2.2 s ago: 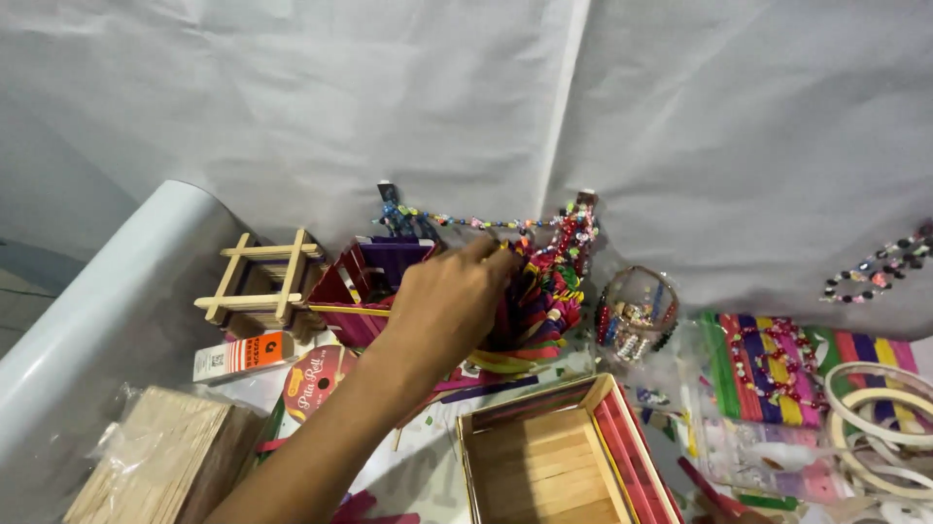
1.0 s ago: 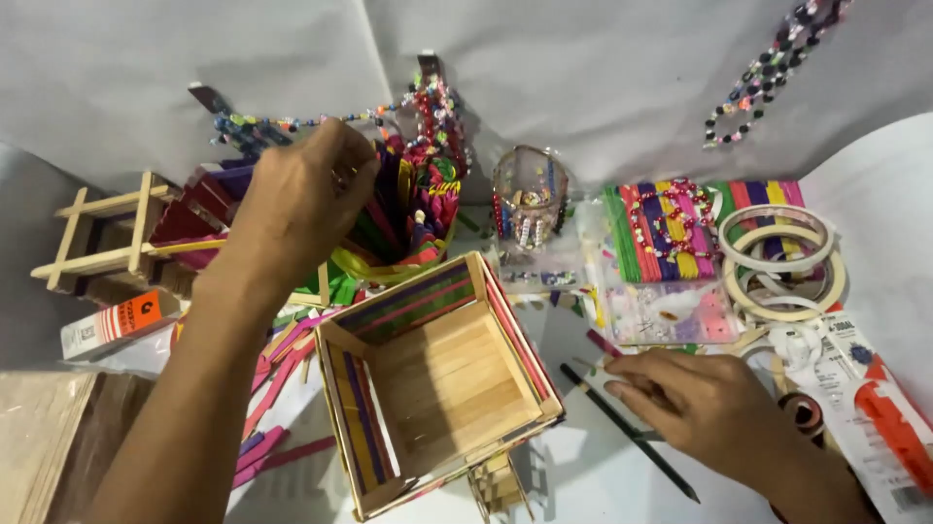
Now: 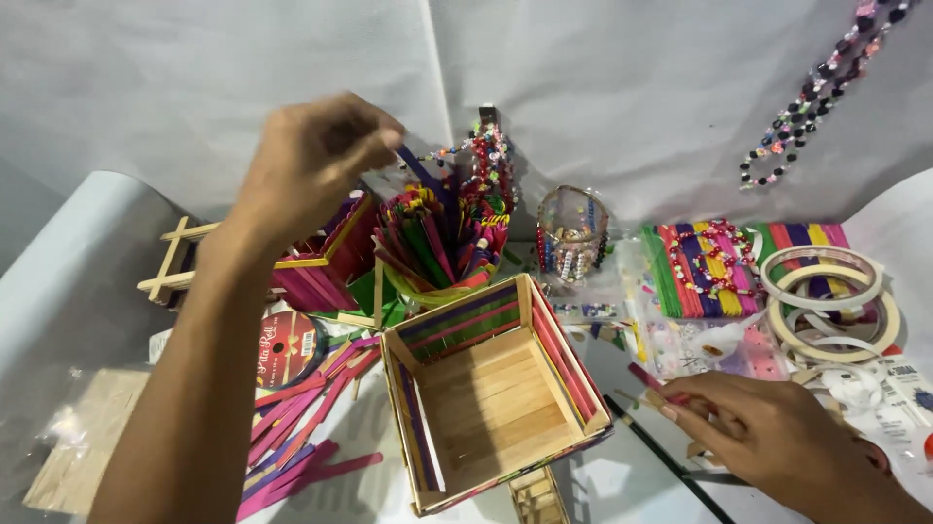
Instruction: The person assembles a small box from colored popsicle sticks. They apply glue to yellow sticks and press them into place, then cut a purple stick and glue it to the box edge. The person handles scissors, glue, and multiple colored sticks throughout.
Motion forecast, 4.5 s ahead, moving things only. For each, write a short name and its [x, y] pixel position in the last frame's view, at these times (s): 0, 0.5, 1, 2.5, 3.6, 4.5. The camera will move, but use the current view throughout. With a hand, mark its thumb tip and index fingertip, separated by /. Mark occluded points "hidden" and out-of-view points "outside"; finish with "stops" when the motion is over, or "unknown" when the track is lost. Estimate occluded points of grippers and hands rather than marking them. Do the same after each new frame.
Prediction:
purple popsicle stick: [423, 175] outside hidden hidden outside outside
colorful popsicle stick box with small ladder: [493, 393] [493, 393] [493, 393] [497, 379] [457, 355] [457, 355]
black-handled scissors: [845, 466] [845, 466] [845, 466] hidden [795, 484] outside
left hand: [397, 141]/[396, 144] outside outside [427, 502]/[425, 491] outside outside
right hand: [679, 417]/[666, 397] outside/[664, 464] outside [750, 479]/[741, 426] outside/[790, 452] outside

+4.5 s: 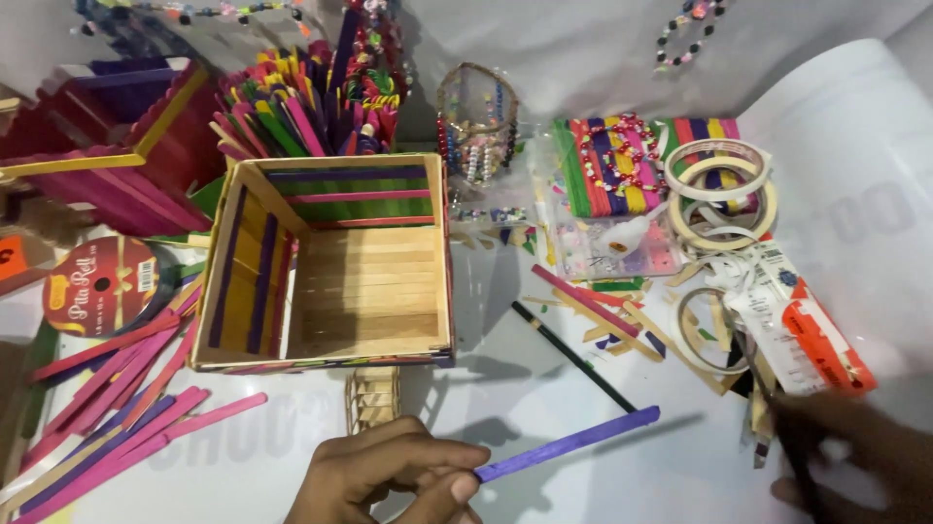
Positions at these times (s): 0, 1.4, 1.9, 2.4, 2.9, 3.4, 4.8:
purple popsicle stick: [554, 451] [556, 414] [558, 422] [556, 420] [554, 416] [556, 416] [557, 442]
black-handled scissors: [780, 415] [697, 436] [642, 470] [628, 461] [621, 458] [619, 458] [684, 448]
left hand: [475, 479]/[489, 456] [575, 415]/[591, 409] [560, 420]/[603, 401] [564, 417]/[593, 456] [567, 409]/[595, 462] [554, 417]/[606, 417] [546, 404]/[532, 392]
right hand: [770, 450]/[771, 421] [674, 445]/[663, 429] [627, 511]/[617, 498] outside/[609, 494] outside/[607, 498] [596, 523]/[603, 497] [685, 475]/[647, 496]

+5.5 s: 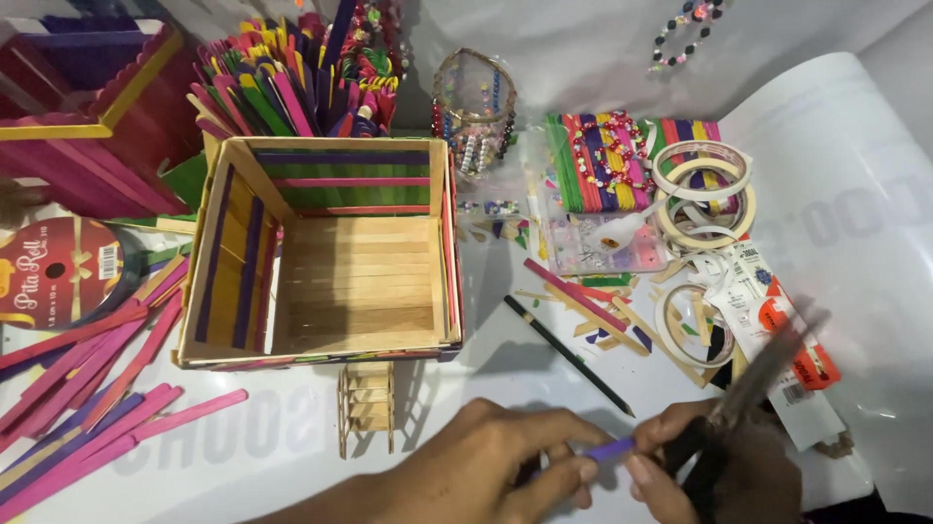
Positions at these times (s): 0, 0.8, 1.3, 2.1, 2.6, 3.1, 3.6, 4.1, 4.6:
purple popsicle stick: [595, 456] [583, 442] [584, 442] [587, 442] [583, 438] [584, 435] [573, 476] outside [165, 520]
black-handled scissors: [722, 422] [635, 480] [632, 472] [629, 472] [627, 468] [630, 465] [676, 377] [647, 358] [647, 358]
left hand: [589, 467]/[618, 454] [578, 443]/[630, 436] [579, 443]/[623, 432] [579, 448]/[625, 433] [574, 444]/[618, 429] [575, 439]/[618, 423] [564, 483]/[639, 453] outside [157, 487]/[148, 491]
right hand: [632, 459]/[652, 443] [622, 511]/outside [626, 463]/[609, 512] [622, 466]/[612, 520] [623, 466]/[607, 515] [614, 517]/[609, 523] [663, 447]/[689, 379] [674, 390]/[680, 317] [449, 388]/[427, 302]

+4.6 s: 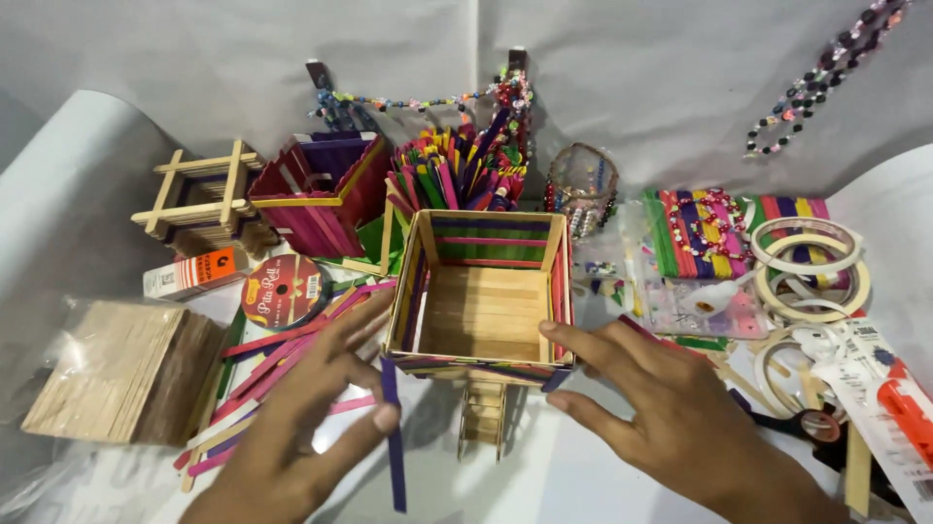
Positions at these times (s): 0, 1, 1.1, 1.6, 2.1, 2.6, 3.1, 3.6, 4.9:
purple popsicle stick: [394, 434] [510, 371] [491, 341] [445, 304] [465, 303] [437, 280] [451, 273] [453, 279] [463, 289]
colorful popsicle stick box with small ladder: [483, 298] [545, 437] [549, 425] stops
small white glue bottle: [714, 297] [714, 297] [714, 297] [714, 297] [735, 288] [706, 304] [667, 332] [692, 336] [678, 352]
left hand: [393, 412]/[384, 416] [513, 327]/[512, 339] [483, 306]/[494, 310] [424, 285]/[403, 247] [439, 311]/[414, 309] [414, 296]/[399, 293] [424, 300]/[422, 283] [427, 303]/[423, 289] [438, 310]/[434, 297]
right hand: [557, 401]/[546, 331] outside/[649, 473] [712, 494]/[697, 492] [680, 321]/[736, 264] [704, 294]/[697, 291] [672, 331]/[684, 306] [665, 355]/[645, 315] [684, 364]/[674, 316] [685, 381]/[654, 318]

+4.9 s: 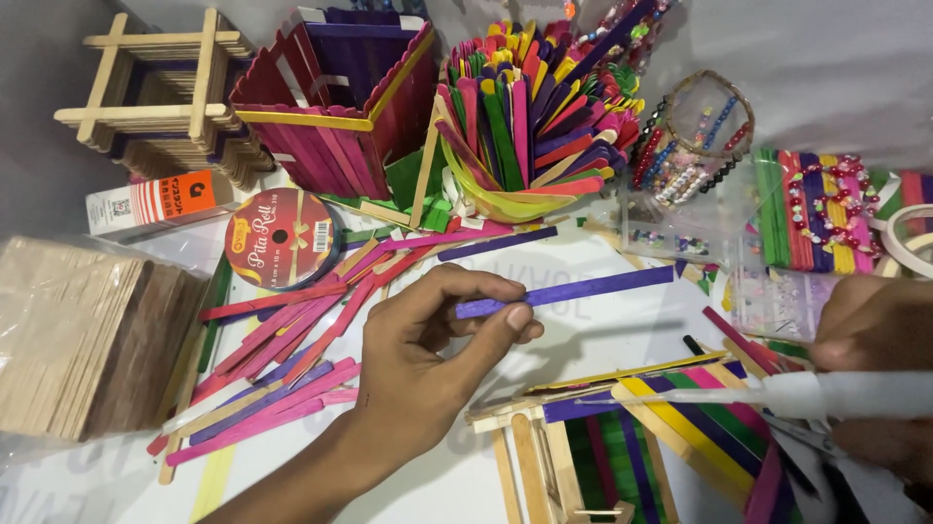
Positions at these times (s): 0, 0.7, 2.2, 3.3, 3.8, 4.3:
small white glue bottle: [831, 394] [827, 398] hidden [804, 405] stops
right hand: [816, 422]/[805, 344] [805, 379]/[857, 405] unknown

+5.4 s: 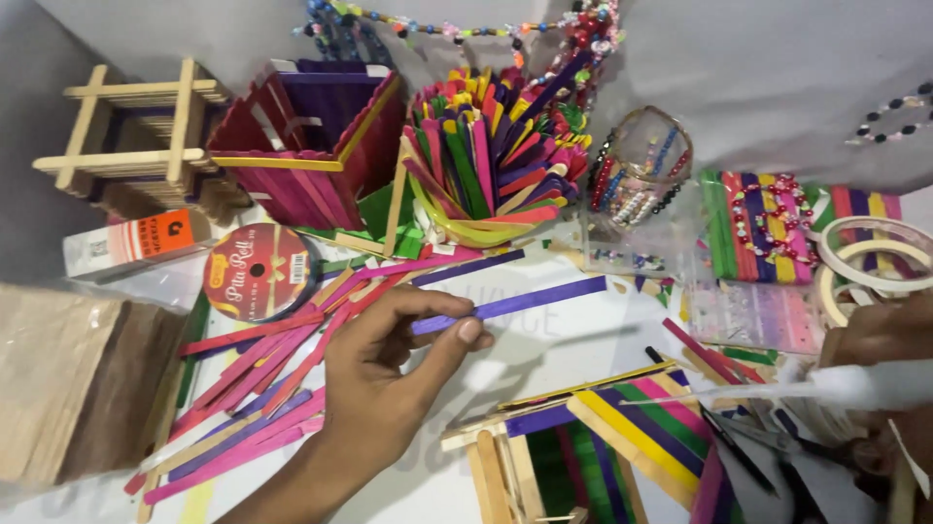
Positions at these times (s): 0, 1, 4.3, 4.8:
small white glue bottle: hidden [821, 415] hidden [823, 436]

